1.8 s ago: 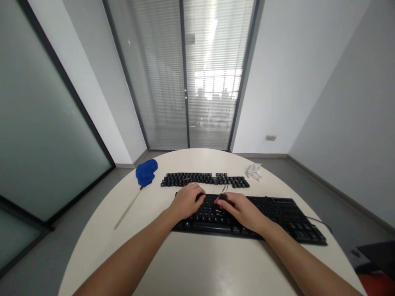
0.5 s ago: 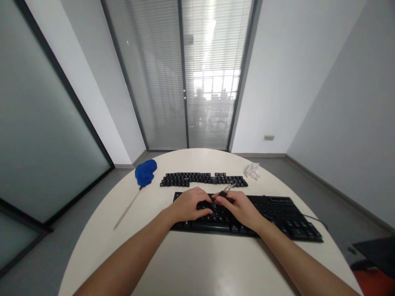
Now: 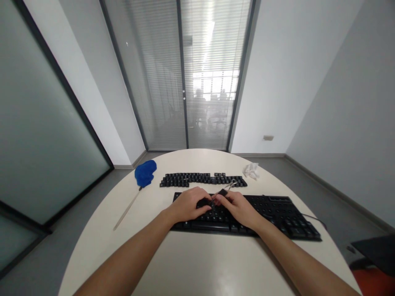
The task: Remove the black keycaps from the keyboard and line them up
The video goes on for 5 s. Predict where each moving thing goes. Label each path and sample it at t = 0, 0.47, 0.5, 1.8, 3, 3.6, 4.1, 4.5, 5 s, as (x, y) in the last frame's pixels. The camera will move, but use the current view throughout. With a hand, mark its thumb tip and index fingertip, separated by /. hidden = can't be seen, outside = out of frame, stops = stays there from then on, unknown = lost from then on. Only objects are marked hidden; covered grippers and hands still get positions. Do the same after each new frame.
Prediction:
black keycap: (212, 201) (213, 202) (213, 202) (196, 169) (191, 184) stops
left hand: (211, 208)/(211, 202) (211, 208)/(213, 206) (211, 208)/(213, 207) (196, 172)/(197, 168) (191, 185)/(193, 184) (193, 185)/(195, 184) (216, 213)/(219, 200) stops
right hand: (216, 196)/(215, 205) (217, 194)/(214, 194) (217, 194)/(214, 195) (216, 193)/(216, 198) (215, 194)/(215, 199) (220, 193)/(220, 199) (222, 201)/(224, 206) (222, 204)/(224, 208) (222, 201)/(224, 210)

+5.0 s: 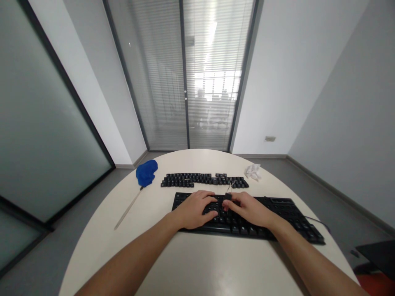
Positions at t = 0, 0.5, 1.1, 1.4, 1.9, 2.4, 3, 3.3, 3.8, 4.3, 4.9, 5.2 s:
wire keycap puller with black handle: (228, 197) (227, 192) (226, 192) (225, 192) (226, 191) (229, 189) (230, 188) (230, 189) (229, 189) (233, 195) stops
black keycap: hidden (219, 202) (216, 198) (216, 202) (217, 204) (209, 187) (197, 176) (197, 183) stops
left hand: (217, 214)/(220, 202) (216, 212)/(219, 203) (213, 205)/(215, 199) (214, 205)/(216, 202) (216, 208)/(218, 206) (208, 188)/(210, 185) (199, 179)/(200, 177) (198, 184)/(199, 182) (197, 186)/(198, 182) (218, 200)/(219, 193) (222, 212)/(225, 207) (222, 213)/(225, 207)
right hand: (224, 201)/(226, 211) (223, 195)/(222, 205) (220, 194)/(216, 201) (219, 194)/(218, 201) (220, 193)/(223, 197) (224, 189)/(227, 194) (226, 189)/(230, 196) (226, 189)/(229, 196) (226, 190)/(229, 195) (231, 194)/(234, 201) (229, 198)/(236, 206) (230, 196)/(232, 206)

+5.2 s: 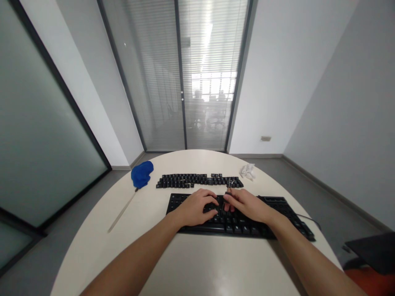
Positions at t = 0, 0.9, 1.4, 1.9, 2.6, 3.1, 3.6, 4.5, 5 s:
wire keycap puller with black handle: (228, 197) (228, 189) (228, 190) (228, 190) (227, 190) (226, 191) (226, 191) (231, 189) (235, 198)
black keycap: hidden (218, 203) (217, 201) (218, 202) (204, 176) (197, 184) stops
left hand: (216, 213)/(219, 207) (216, 208)/(217, 202) (215, 205)/(218, 200) (217, 206)/(222, 203) (204, 180)/(205, 176) (197, 187)/(198, 184) (195, 186)/(197, 184) (196, 187)/(197, 185) (211, 194)/(211, 191)
right hand: (224, 196)/(227, 206) (223, 190)/(218, 190) (221, 191)/(216, 194) (221, 190)/(216, 189) (220, 190)/(221, 196) (219, 192)/(221, 197) (219, 192)/(221, 198) (224, 189)/(224, 195) (228, 201)/(229, 206)

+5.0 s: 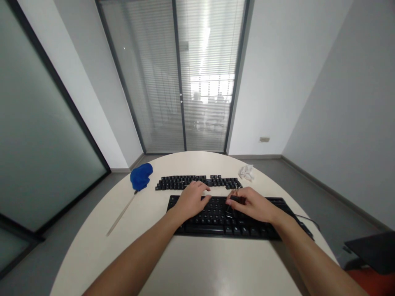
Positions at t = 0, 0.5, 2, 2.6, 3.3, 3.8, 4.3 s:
wire keycap puller with black handle: (234, 199) hidden (233, 193) (229, 194) (227, 194) (225, 191) (226, 189)
black keycap: hidden hidden (225, 209) (220, 203) (218, 202) (217, 201) (216, 199)
left hand: (210, 195)/(210, 192) (220, 213)/(222, 211) (223, 216)/(223, 209) (218, 211)/(220, 202) (217, 211)/(219, 202) (216, 205)/(218, 198) (215, 202)/(217, 197)

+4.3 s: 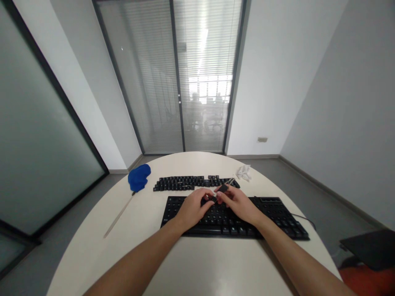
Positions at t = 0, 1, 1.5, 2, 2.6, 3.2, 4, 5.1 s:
wire keycap puller with black handle: (223, 189) (222, 188) (225, 187) (223, 189) (223, 189) (225, 188) (232, 192) (227, 199)
black keyboard: (230, 217) (230, 217) (230, 217) (230, 217) (230, 217) (230, 217) (228, 217) (219, 218)
black keycap: (213, 199) (212, 198) (204, 186) (198, 187) stops
left hand: (212, 202)/(214, 197) (214, 202)/(212, 199) (202, 190)/(203, 187) (198, 189)/(200, 187) (196, 190)/(199, 187) (195, 190)/(198, 186) (218, 219)/(217, 203) (208, 213)/(211, 206)
right hand: (217, 192)/(215, 193) (216, 190)/(215, 192) (220, 189)/(219, 193) (218, 191)/(220, 197) (218, 192)/(219, 197) (220, 192)/(221, 197) (229, 187)/(230, 195) (221, 198)/(223, 207)

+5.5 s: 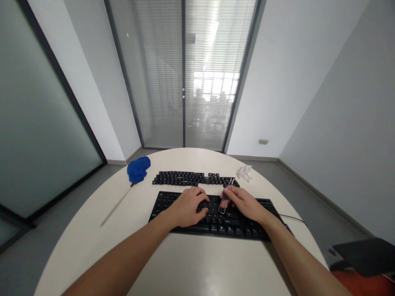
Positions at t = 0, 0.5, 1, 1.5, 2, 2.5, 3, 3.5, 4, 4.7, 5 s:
wire keycap puller with black handle: (228, 194) (222, 194) (219, 196) (217, 193) (217, 194) (216, 194) (230, 191) (230, 192) (230, 194) (236, 195) (235, 195)
black keycap: (222, 210) (214, 203) (211, 203) (209, 203) (210, 203) (212, 205) (203, 173) (203, 184) stops
left hand: (207, 210)/(210, 203) (211, 211)/(211, 203) (207, 209)/(211, 204) (208, 207)/(211, 202) (210, 208)/(214, 205) (213, 209)/(215, 207) (203, 176)/(205, 173) (203, 187)/(205, 185) (201, 187)/(203, 184) (216, 196)/(217, 187) (224, 239)/(227, 201)
right hand: (224, 189)/(222, 200) (220, 190)/(212, 193) (215, 194)/(207, 196) (218, 188)/(210, 190) (218, 188)/(211, 189) (216, 189)/(211, 189) (226, 183)/(223, 190) (225, 184)/(224, 193) (226, 184)/(224, 192) (235, 183)/(234, 184) (236, 182)/(236, 187)

